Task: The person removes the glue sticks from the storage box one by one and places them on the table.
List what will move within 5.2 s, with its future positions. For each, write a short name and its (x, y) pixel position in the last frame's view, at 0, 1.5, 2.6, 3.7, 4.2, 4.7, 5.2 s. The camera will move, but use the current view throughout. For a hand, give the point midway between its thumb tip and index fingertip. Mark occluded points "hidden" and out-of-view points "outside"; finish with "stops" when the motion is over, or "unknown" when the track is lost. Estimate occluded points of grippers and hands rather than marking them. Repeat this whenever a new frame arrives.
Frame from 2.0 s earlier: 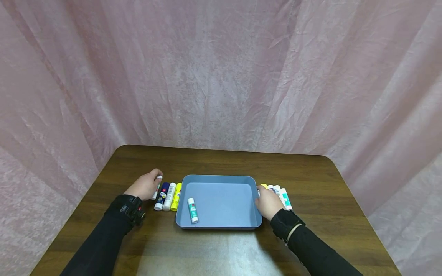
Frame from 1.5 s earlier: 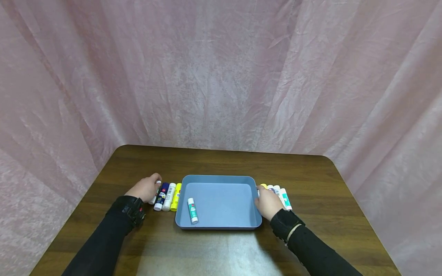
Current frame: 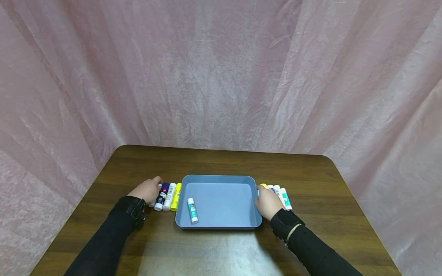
left hand: (160, 185) (161, 179) (191, 185) (196, 205) (198, 205) (197, 206) (197, 201)

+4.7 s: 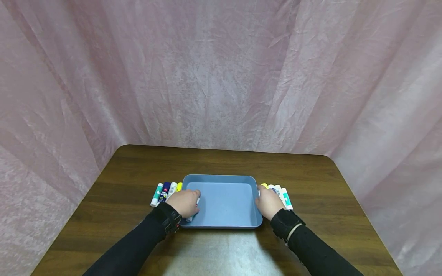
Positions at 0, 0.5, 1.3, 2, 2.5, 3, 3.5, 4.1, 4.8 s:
white and green glue stick: (194, 209) (195, 207) (190, 192) (178, 183) (169, 182) (162, 180) (155, 182) (151, 186) (150, 191)
left hand: (198, 205) (198, 201) (193, 184) (181, 176) (172, 173) (166, 173) (159, 175) (154, 178) (152, 184)

